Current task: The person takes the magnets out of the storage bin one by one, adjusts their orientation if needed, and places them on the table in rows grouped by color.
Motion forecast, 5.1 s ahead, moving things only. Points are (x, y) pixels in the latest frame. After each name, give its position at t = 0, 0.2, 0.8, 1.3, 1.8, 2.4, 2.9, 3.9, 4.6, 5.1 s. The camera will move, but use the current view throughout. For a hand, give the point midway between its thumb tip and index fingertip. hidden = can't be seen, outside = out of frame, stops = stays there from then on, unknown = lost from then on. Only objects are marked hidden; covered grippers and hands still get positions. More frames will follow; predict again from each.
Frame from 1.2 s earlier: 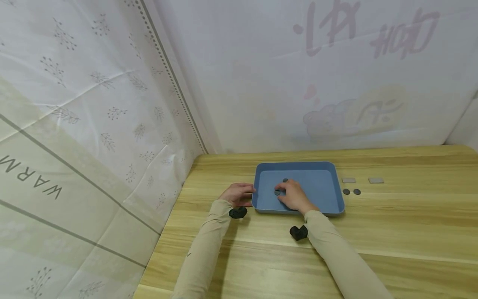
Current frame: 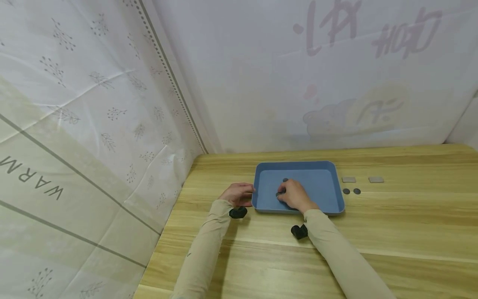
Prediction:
dark gray round magnet: (279, 194) (278, 194) (279, 194) (280, 194) (283, 191) (292, 186) (302, 185) (314, 181) (324, 178) (336, 177)
right hand: (272, 196) (273, 196) (273, 196) (273, 196) (275, 193) (286, 188) (295, 187) (308, 183) (318, 179) (329, 178)

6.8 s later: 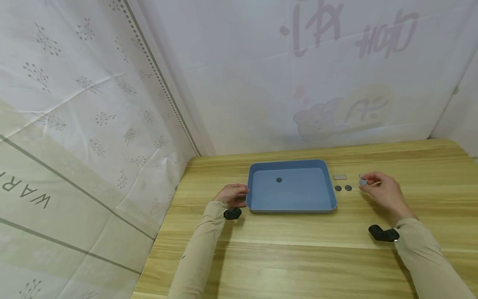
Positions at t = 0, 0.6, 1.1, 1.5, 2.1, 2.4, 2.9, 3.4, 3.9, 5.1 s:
right hand: (357, 182) (356, 186) (357, 188) (357, 188) (357, 188) (357, 188) (357, 188) (357, 186) (355, 178) (290, 181)

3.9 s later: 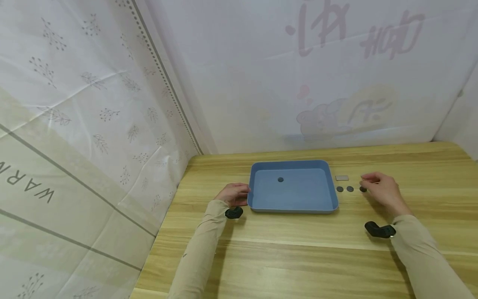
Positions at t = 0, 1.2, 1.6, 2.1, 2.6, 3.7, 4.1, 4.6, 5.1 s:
right hand: (357, 180) (292, 181) (282, 183) (277, 182) (275, 182) (278, 187) (279, 188) (279, 188) (282, 183)

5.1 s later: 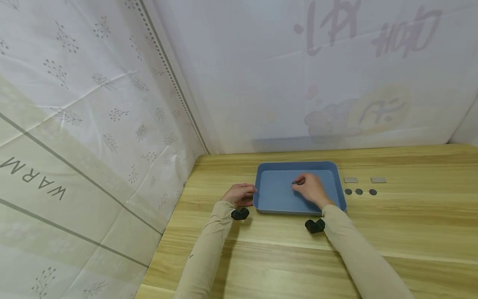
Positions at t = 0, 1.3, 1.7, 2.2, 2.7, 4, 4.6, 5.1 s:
dark gray round magnet: (294, 183) (312, 177) (318, 175) (325, 175) (334, 175) (366, 174) (386, 178) (393, 183)
right hand: (288, 185) (305, 178) (311, 177) (319, 176) (326, 177) (360, 175) (380, 178) (388, 182)

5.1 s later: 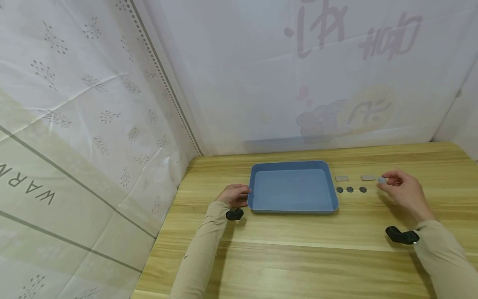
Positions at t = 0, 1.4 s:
right hand: (377, 180) (372, 188)

